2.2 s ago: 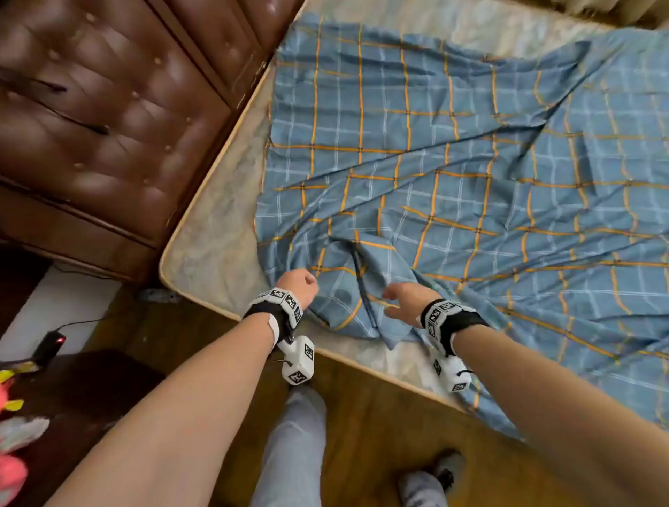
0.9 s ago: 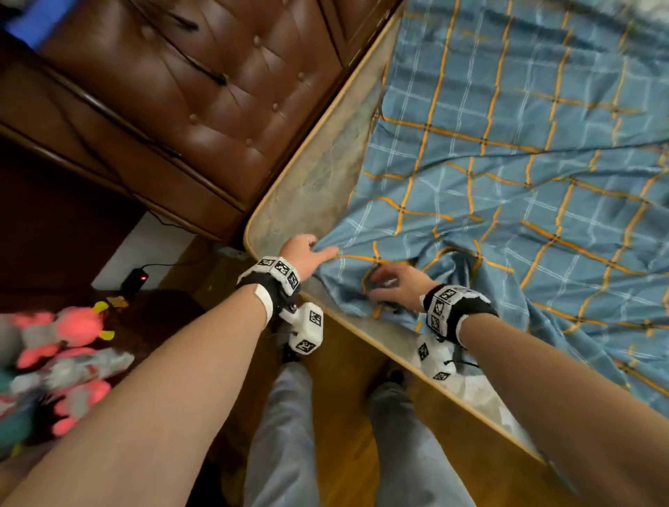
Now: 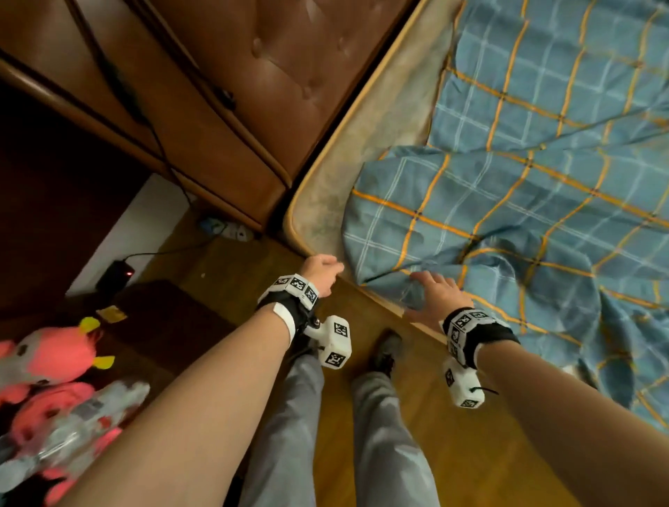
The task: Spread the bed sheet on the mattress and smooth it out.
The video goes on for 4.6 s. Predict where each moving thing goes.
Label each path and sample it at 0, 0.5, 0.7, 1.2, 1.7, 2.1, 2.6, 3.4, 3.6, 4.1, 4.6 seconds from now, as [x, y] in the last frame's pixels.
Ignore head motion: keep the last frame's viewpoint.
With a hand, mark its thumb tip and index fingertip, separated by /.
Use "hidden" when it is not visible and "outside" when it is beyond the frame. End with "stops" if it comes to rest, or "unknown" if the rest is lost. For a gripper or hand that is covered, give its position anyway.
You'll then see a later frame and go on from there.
blue plaid bed sheet: [538, 199] [534, 223] [552, 218] [510, 201] [446, 210] [414, 204] [572, 173] stops
left hand: [343, 266]/[337, 261] [386, 265]/[377, 278] [387, 272]/[389, 274] [282, 273]/[285, 281] [260, 294]/[263, 299] [185, 264]/[187, 266] [310, 270]/[314, 263] outside outside outside outside
right hand: [407, 312]/[412, 275] [410, 280]/[409, 279] [415, 279]/[410, 285] [345, 293]/[357, 310] [313, 261]/[316, 261] [261, 224]/[275, 232] [394, 275]/[397, 261] outside outside outside outside

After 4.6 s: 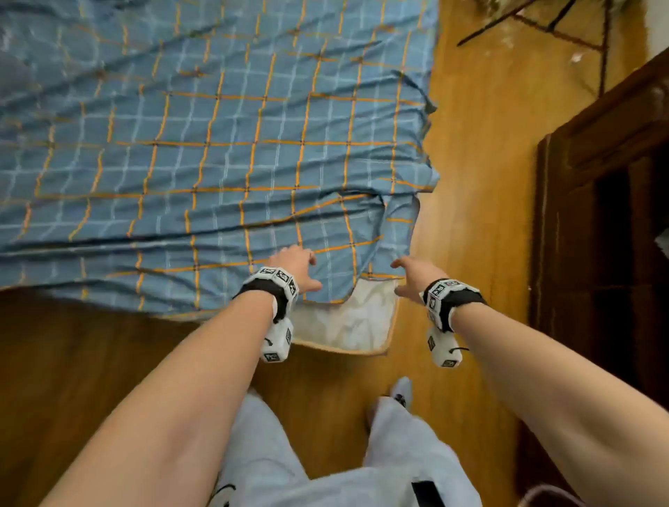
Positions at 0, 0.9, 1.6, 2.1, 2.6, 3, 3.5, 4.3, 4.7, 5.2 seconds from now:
blue plaid bed sheet: [209, 152] [299, 235] [352, 327] [182, 130] stops
left hand: [323, 287]/[316, 264] [349, 312]/[345, 319] [392, 439]/[387, 448] [463, 441]/[448, 417] outside/[656, 194] [644, 70]/[620, 72] outside outside outside outside
right hand: [395, 290]/[395, 267] [414, 303]/[409, 301] [477, 435]/[475, 433] [585, 413]/[571, 381] outside outside outside outside outside outside

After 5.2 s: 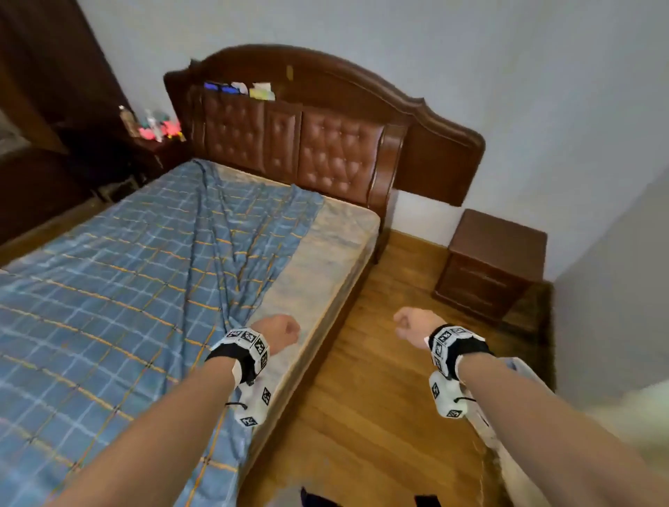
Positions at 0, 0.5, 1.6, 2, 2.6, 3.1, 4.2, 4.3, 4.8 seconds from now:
blue plaid bed sheet: [141, 282] [141, 282] [141, 282] [272, 215] [299, 197] [323, 207] [289, 256] [289, 256] [266, 304]
left hand: [297, 337]/[296, 334] [321, 224]/[319, 225] [314, 202]/[305, 203] [308, 218]/[308, 218] [354, 209]/[344, 210] [380, 220]/[377, 227] [330, 294]/[318, 293] [321, 309]/[309, 306] [302, 325]/[293, 322]
right hand: [397, 331]/[394, 321] [382, 207]/[378, 205] [323, 196]/[316, 197] [322, 199]/[320, 199] [365, 198]/[364, 204] [395, 212]/[393, 217] [343, 272]/[333, 271] [336, 286]/[324, 284] [319, 309]/[320, 307]

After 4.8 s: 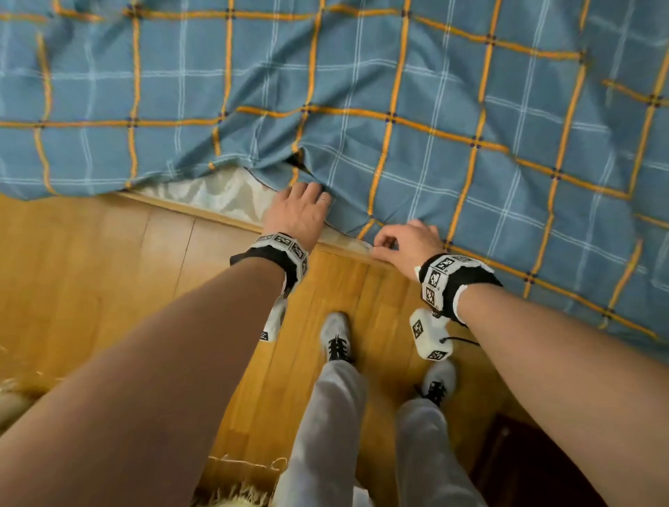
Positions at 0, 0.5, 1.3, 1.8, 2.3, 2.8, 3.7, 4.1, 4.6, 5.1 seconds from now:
blue plaid bed sheet: [345, 110] [349, 157] [490, 167] [566, 207] outside outside outside outside outside outside
left hand: [319, 218]/[326, 194] [338, 316]/[332, 313] [486, 323]/[479, 289] [564, 312]/[556, 295] [624, 367]/[626, 326] outside outside outside outside outside
right hand: [368, 250]/[377, 249] [385, 340]/[388, 335] [547, 336]/[560, 319] [634, 337]/[639, 331] [668, 425]/outside outside outside outside outside outside

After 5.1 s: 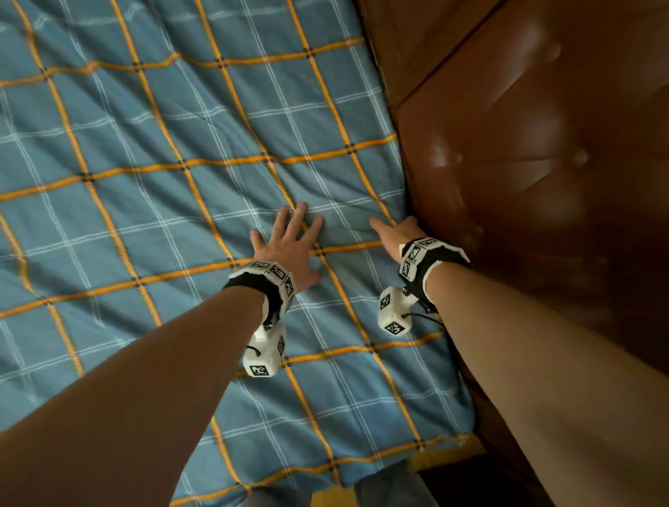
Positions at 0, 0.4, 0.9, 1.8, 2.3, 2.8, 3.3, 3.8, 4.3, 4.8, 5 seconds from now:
blue plaid bed sheet: [193, 183] [148, 159] outside outside outside outside outside outside outside outside outside
left hand: [322, 273]/[320, 216] [329, 270]/[326, 202] unknown
right hand: [375, 220]/[404, 225] [374, 248]/[404, 214] unknown

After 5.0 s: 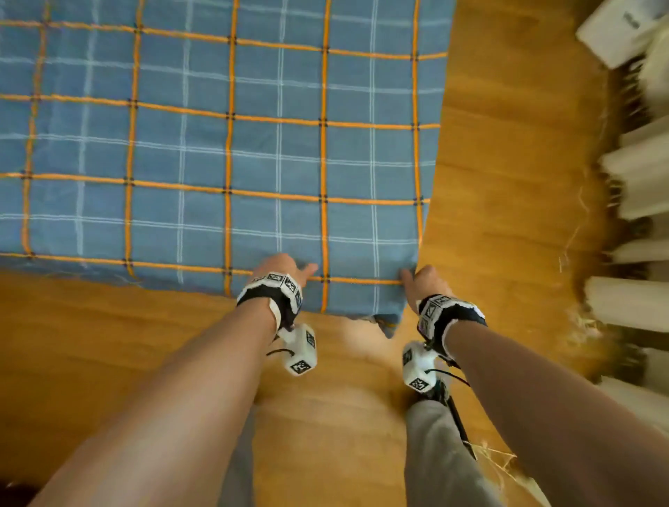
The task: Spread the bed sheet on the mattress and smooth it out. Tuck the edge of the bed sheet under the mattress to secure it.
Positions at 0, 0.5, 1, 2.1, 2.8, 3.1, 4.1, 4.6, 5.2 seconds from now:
blue plaid bed sheet: [219, 141] [233, 164] [230, 180] outside stops
left hand: [315, 263]/[290, 284] [294, 303]/[297, 317] [300, 314]/[294, 337] outside unknown
right hand: [403, 270]/[421, 280] [413, 291]/[417, 299] [412, 311]/[430, 309] [197, 151]/[267, 23] unknown

